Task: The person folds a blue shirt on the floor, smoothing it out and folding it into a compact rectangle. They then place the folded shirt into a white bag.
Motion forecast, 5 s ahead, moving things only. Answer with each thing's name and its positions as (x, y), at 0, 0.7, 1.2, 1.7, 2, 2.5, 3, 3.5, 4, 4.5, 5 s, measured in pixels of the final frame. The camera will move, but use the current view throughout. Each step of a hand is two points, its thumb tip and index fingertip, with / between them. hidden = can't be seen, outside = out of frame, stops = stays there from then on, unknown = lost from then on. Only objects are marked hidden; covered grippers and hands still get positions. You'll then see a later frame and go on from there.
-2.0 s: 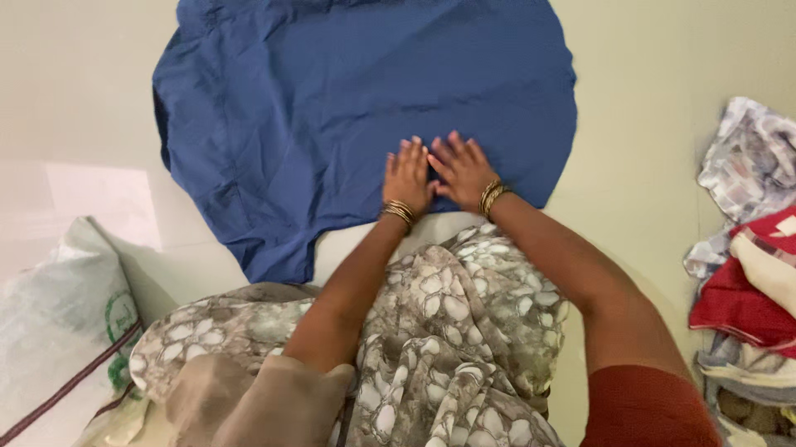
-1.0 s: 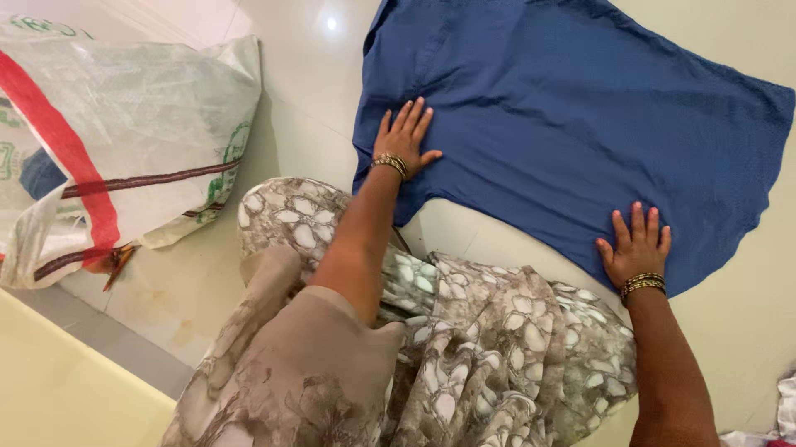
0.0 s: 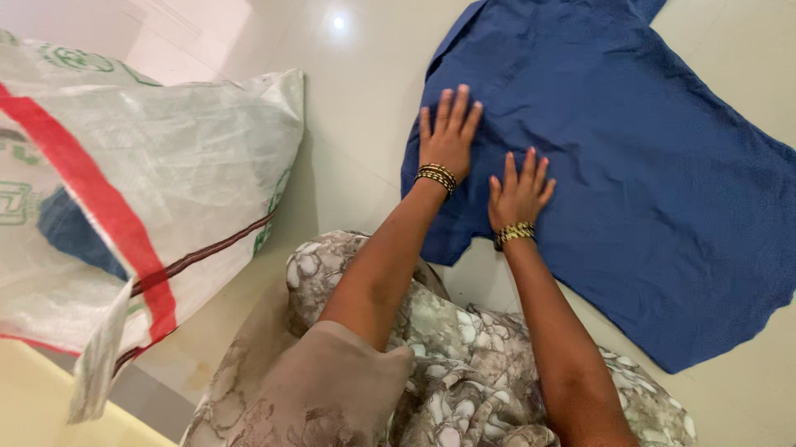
blue shirt: (591, 168) (596, 169) (592, 180) (610, 194) (584, 211) (622, 203) (629, 192) (630, 187) (630, 190) (625, 180) (635, 190)
left hand: (468, 142)/(473, 103) (454, 129)/(438, 88) (506, 198)/(482, 162) (484, 226)/(485, 215) (463, 237)/(463, 230) (539, 161)/(539, 159) (600, 260)/(626, 239) (632, 274)/(644, 241) (639, 268)/(647, 229) (650, 279)/(665, 243) (589, 248)/(598, 206)
right hand: (491, 179)/(507, 155) (501, 213)/(516, 183) (629, 327)/(658, 322) (661, 338)/(664, 331) (674, 349)/(675, 346) (744, 314)/(749, 311) (660, 288)/(668, 262) (646, 276)/(672, 250) (722, 280)/(766, 278) (682, 252)/(717, 240) (643, 245)/(676, 226)

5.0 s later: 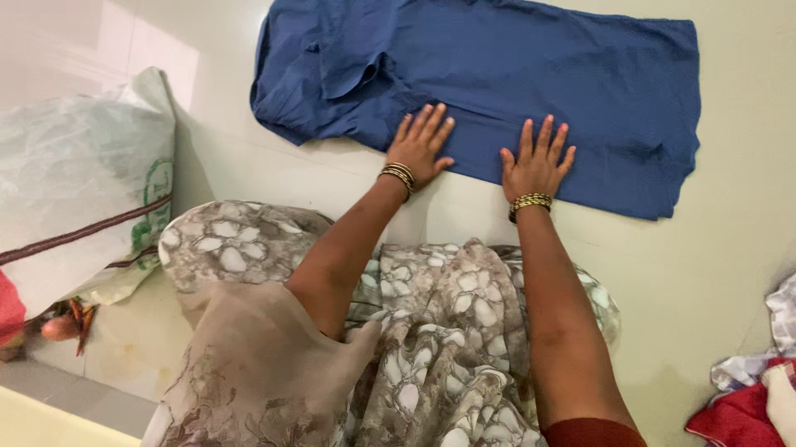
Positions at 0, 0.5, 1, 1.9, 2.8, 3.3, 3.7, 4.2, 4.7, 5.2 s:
blue shirt: (479, 93) (471, 97) (472, 95) (462, 94) (438, 88) (446, 86) (450, 86) (446, 115) (446, 130) (453, 127)
left hand: (453, 162)/(451, 119) (426, 138)/(421, 114) (391, 137)/(383, 98) (311, 108)/(291, 80) (352, 78)/(330, 29) (338, 83)/(345, 77) (368, 95)/(368, 81) (362, 129)/(366, 109) (382, 89)/(378, 63) (404, 19)/outside
right hand: (502, 147)/(530, 121) (502, 153)/(527, 124) (507, 151)/(533, 125) (516, 155)/(539, 133) (384, 100)/(373, 71) (386, 101)/(384, 98) (486, 103)/(493, 92) (485, 153)/(497, 135) (616, 113)/(626, 87) (657, 77)/(655, 91)

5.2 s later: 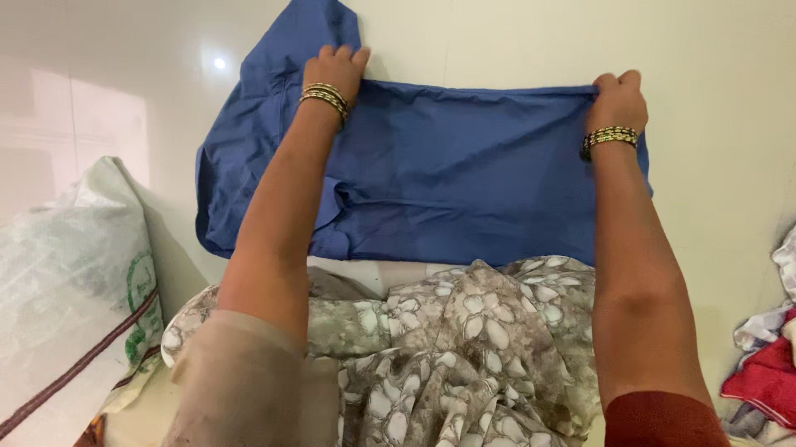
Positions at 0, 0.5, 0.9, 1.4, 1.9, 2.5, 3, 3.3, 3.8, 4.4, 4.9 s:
blue shirt: (420, 168) (432, 169) (436, 183) (443, 195) (434, 191) (438, 187) (435, 185) (440, 184) (442, 183) (435, 186) (443, 187)
left hand: (348, 79)/(361, 54) (383, 104)/(395, 74) (373, 93)/(368, 96) (400, 204)/(389, 195) (432, 187)/(424, 181) (462, 183)/(463, 149) (461, 181)/(460, 149) (461, 180)/(449, 162) (460, 180)/(448, 157) (483, 162)/(487, 133) (494, 164)/(471, 124)
right hand: (607, 80)/(609, 92) (613, 142)/(609, 130) (616, 174)/(615, 166) (601, 191)/(594, 183) (548, 169)/(550, 165) (481, 166)/(498, 129) (639, 127)/(647, 133) (654, 115)/(662, 120) (632, 117)/(637, 115) (540, 148)/(535, 140) (571, 141)/(601, 116)

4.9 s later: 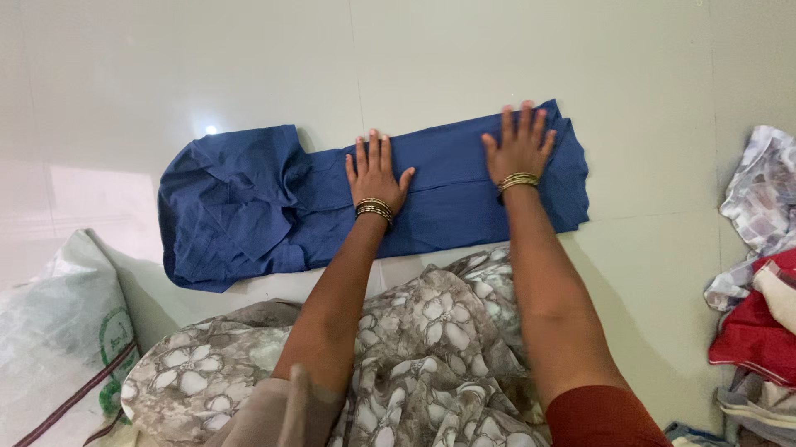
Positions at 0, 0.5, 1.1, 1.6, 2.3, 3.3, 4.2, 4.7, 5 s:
left hand: (413, 168)/(384, 135) (404, 158)/(399, 142) (398, 148)/(394, 141) (443, 171)/(435, 137) (389, 177)/(370, 143) (319, 156)/(273, 120) (224, 205)/(212, 198) (215, 180)/(214, 166) (207, 173)/(200, 153)
right hand: (483, 134)/(507, 107) (523, 131)/(508, 119) (559, 123)/(575, 125) (448, 147)/(454, 117) (407, 159)/(414, 131) (413, 161)/(421, 133) (427, 156)/(436, 127) (434, 157)/(442, 130) (427, 148)/(438, 122)

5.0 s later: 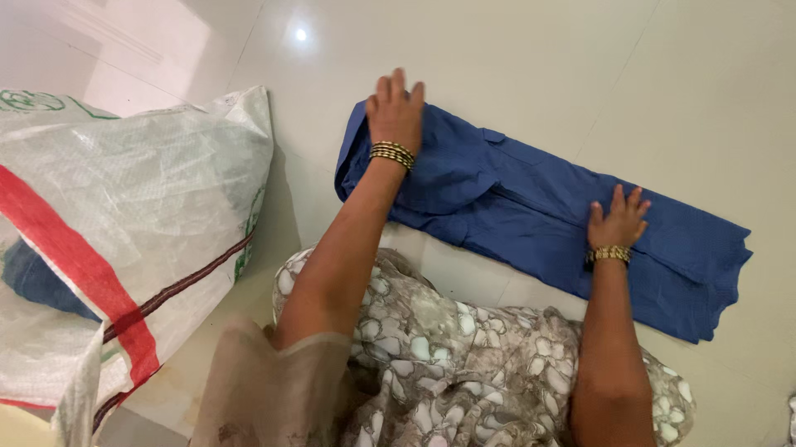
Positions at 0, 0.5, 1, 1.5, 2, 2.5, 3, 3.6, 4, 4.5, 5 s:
blue shirt: (532, 211) (537, 216) (533, 213) (530, 209) (537, 213) (538, 211) (531, 215) (534, 214) (548, 225) (534, 227) (540, 225)
left hand: (413, 108)/(419, 88) (423, 131)/(422, 101) (448, 144)/(448, 107) (440, 141)/(440, 118) (442, 141)/(452, 139) (448, 126)/(430, 129) (459, 135)/(447, 129) (454, 163)/(455, 128) (482, 188)/(486, 151) (466, 193)/(476, 158) (458, 210)/(466, 173)
right hand: (592, 199)/(615, 183) (425, 141)/(425, 112) (466, 159)/(487, 126) (516, 193)/(522, 178) (475, 197)/(469, 189) (488, 166)/(506, 143) (469, 165)/(464, 155) (458, 178)/(482, 147) (503, 195)/(524, 170) (656, 262)/(691, 250) (704, 289)/(731, 309)

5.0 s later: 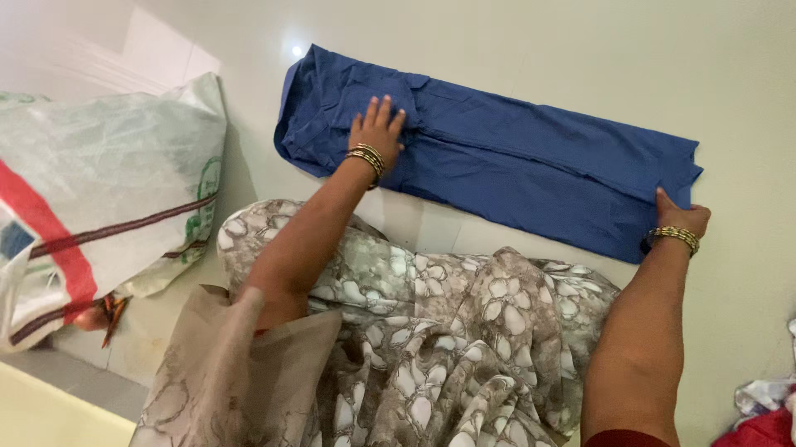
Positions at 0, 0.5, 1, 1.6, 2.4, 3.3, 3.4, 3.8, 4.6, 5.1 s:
blue shirt: (485, 151) (475, 153) (473, 145) (428, 127) (427, 137) (421, 132) (421, 132) (421, 132) (421, 116) (420, 117)
left hand: (403, 147)/(404, 109) (419, 180)/(427, 146) (438, 118)/(439, 130) (435, 104)/(445, 129) (437, 148)/(446, 122) (449, 186)/(440, 144) (449, 192)/(443, 151) (446, 204)/(438, 164) (485, 114)/(488, 93) (475, 122)/(457, 73)
right hand: (657, 192)/(688, 209) (650, 195)/(666, 192) (617, 160)/(639, 151) (450, 126)/(465, 113) (555, 184)/(554, 180) (516, 195)/(549, 180) (520, 199)/(552, 183) (523, 213)/(547, 197) (500, 114)/(502, 98) (474, 107)/(498, 82)

